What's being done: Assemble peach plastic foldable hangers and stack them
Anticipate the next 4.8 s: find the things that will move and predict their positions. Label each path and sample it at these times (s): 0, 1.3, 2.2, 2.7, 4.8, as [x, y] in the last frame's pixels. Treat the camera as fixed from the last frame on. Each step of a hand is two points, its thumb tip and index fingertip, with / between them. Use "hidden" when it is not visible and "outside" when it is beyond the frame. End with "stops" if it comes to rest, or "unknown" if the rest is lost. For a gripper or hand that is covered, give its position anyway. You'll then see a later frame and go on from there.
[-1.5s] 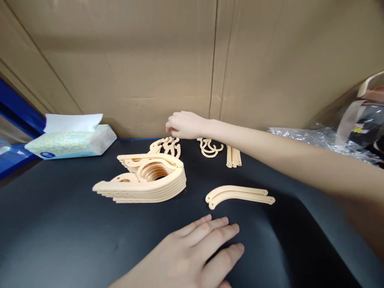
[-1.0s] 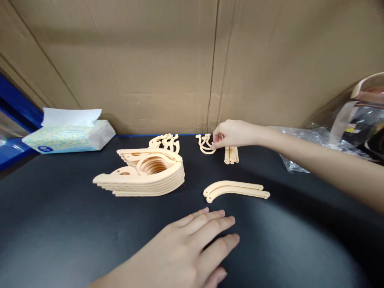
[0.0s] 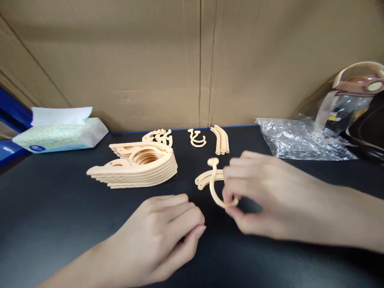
peach plastic hanger hook: [214, 190] [210, 231] [206, 223] [208, 230] [216, 243]
pair of peach hanger clip pieces: hidden hidden hidden [145, 139] [272, 221]
left hand: [195, 221]/[196, 240] [205, 228]/[208, 235] [207, 226]/[215, 226] [214, 243]/[211, 217] [235, 276]/[236, 222]
right hand: [229, 203]/[239, 213] [209, 210]/[224, 211] [161, 128]/[159, 133] [161, 129]/[158, 131] [316, 221]/[276, 214]

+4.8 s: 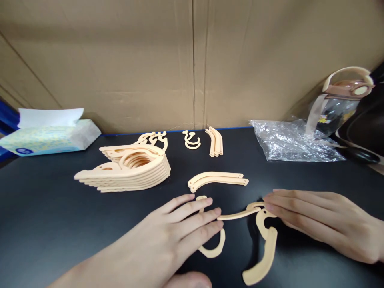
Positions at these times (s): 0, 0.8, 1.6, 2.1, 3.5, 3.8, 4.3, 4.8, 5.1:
pair of peach hanger clip pieces: [261, 224] [243, 208] [242, 214] [244, 212] [242, 204] stops
left hand: [221, 281]/[226, 226] [224, 285]/[227, 228] outside/[222, 228] outside/[223, 224] outside/[226, 222] [214, 287]/[226, 219] [217, 283]/[226, 221] [204, 243]/[215, 218] [186, 215]/[176, 238]
right hand: [303, 223]/[266, 216] [277, 199]/[264, 198] [271, 209]/[258, 206] [267, 206]/[254, 200] [260, 202]/[254, 196] [264, 203]/[253, 193] [263, 205]/[256, 196] [266, 205]/[259, 191] [245, 166]/[240, 167]

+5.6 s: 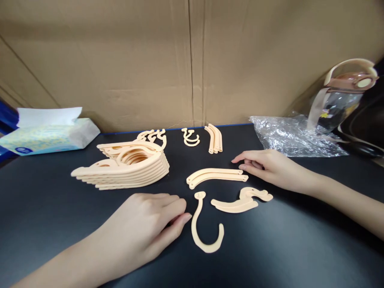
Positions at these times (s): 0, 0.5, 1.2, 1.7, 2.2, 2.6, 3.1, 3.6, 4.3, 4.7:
peach plastic hanger hook: [194, 226] [194, 226] [194, 227] [196, 228] [197, 221] [191, 219] [201, 219] [209, 230] [209, 209] [213, 213]
left hand: [183, 213]/[170, 231] [184, 215]/[169, 233] [187, 227]/[210, 213] [194, 243]/[210, 224] [188, 245]/[204, 236] [186, 250]/[193, 246] [187, 263]/[200, 250] [196, 286]/[213, 268] [199, 239]/[190, 239] [198, 246]/[187, 237]
right hand: [240, 165]/[233, 165] [241, 166]/[233, 165] [240, 168]/[233, 165] [240, 169]/[233, 166] [240, 168]/[233, 165] [240, 168]/[233, 166] [237, 203]/[215, 197] [236, 218]/[229, 221] [247, 231]/[234, 235] [243, 252]/[218, 244]

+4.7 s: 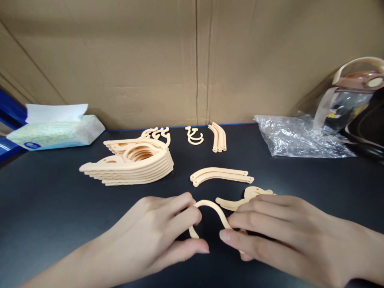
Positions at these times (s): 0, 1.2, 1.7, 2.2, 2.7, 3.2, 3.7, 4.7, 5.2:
peach plastic hanger hook: [219, 211] [233, 220] [240, 180] [242, 171] [243, 166] [244, 168] [244, 165] [246, 166] [248, 161]
curved peach hanger arm: [222, 175] [222, 175] [222, 175] [222, 178] [221, 177] [220, 176] [218, 178] [216, 180] [218, 184]
left hand: [205, 243]/[193, 234] [203, 234]/[208, 235] [192, 203]/[204, 191] [191, 199]/[197, 187] [189, 196]/[192, 186] [191, 198]/[190, 191] [192, 197]/[194, 192] [185, 194]/[188, 197] [185, 198]/[183, 203]
right hand: [251, 250]/[225, 241] [238, 273]/[230, 231] [243, 214]/[239, 190] [242, 197]/[240, 179] [243, 193]/[241, 178] [242, 195]/[241, 177] [240, 191]/[240, 175] [243, 196]/[243, 178] [245, 188]/[244, 170]

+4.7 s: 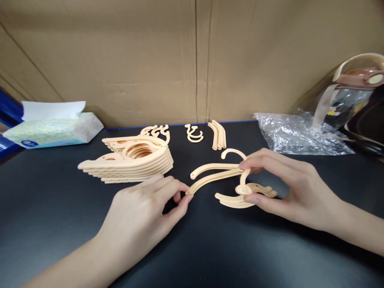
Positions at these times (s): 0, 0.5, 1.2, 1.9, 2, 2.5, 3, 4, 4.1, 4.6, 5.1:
peach plastic hanger hook: [245, 162] [248, 157] [258, 187] [252, 237] [253, 239] [232, 246] [250, 169] [252, 157] [252, 157] [254, 165] [259, 165]
curved peach hanger arm: [216, 177] [218, 181] [231, 195] [227, 224] [229, 224] [226, 226] [214, 235] [191, 215] [189, 213] [196, 219] [197, 215]
left hand: [185, 190]/[187, 194] [185, 195]/[182, 200] [180, 196]/[184, 197] [198, 224]/[221, 201] [202, 228]/[219, 201] [211, 216]/[217, 198] [220, 239]/[223, 219] [196, 218]/[212, 213] [194, 216]/[210, 211] [195, 218]/[197, 230] [199, 221]/[200, 222]
right hand: [243, 192]/[243, 175] [245, 185]/[244, 166] [309, 232]/[249, 195] outside/[240, 250] unknown

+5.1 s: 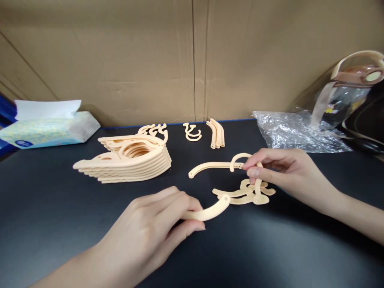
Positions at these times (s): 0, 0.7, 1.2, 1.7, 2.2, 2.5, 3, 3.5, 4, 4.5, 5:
peach plastic hanger hook: [257, 164] [256, 166] [256, 165] [249, 164] [250, 165] [250, 165] [250, 168] [247, 177] [243, 178] [244, 175] [244, 174]
curved peach hanger arm: [195, 215] [196, 214] [189, 210] [190, 205] [192, 208] [198, 212] [202, 215] [206, 215] [207, 217] [206, 213] [205, 212]
left hand: [197, 220]/[198, 222] [195, 216]/[193, 218] [190, 208]/[192, 214] [193, 206]/[191, 212] [196, 213]/[206, 200] [200, 219]/[211, 204] [203, 221]/[210, 210] [202, 219]/[211, 209] [202, 216]/[209, 212] [203, 217]/[211, 208] [202, 217]/[210, 207]
right hand: [244, 174]/[242, 174] [242, 175]/[241, 175] [243, 176]/[242, 174] [244, 181]/[237, 173] [243, 183]/[241, 175] [244, 183]/[234, 169] [243, 190]/[238, 183] [241, 192]/[237, 191] [239, 194]/[237, 196] [236, 189]/[237, 195] [235, 188]/[239, 194]

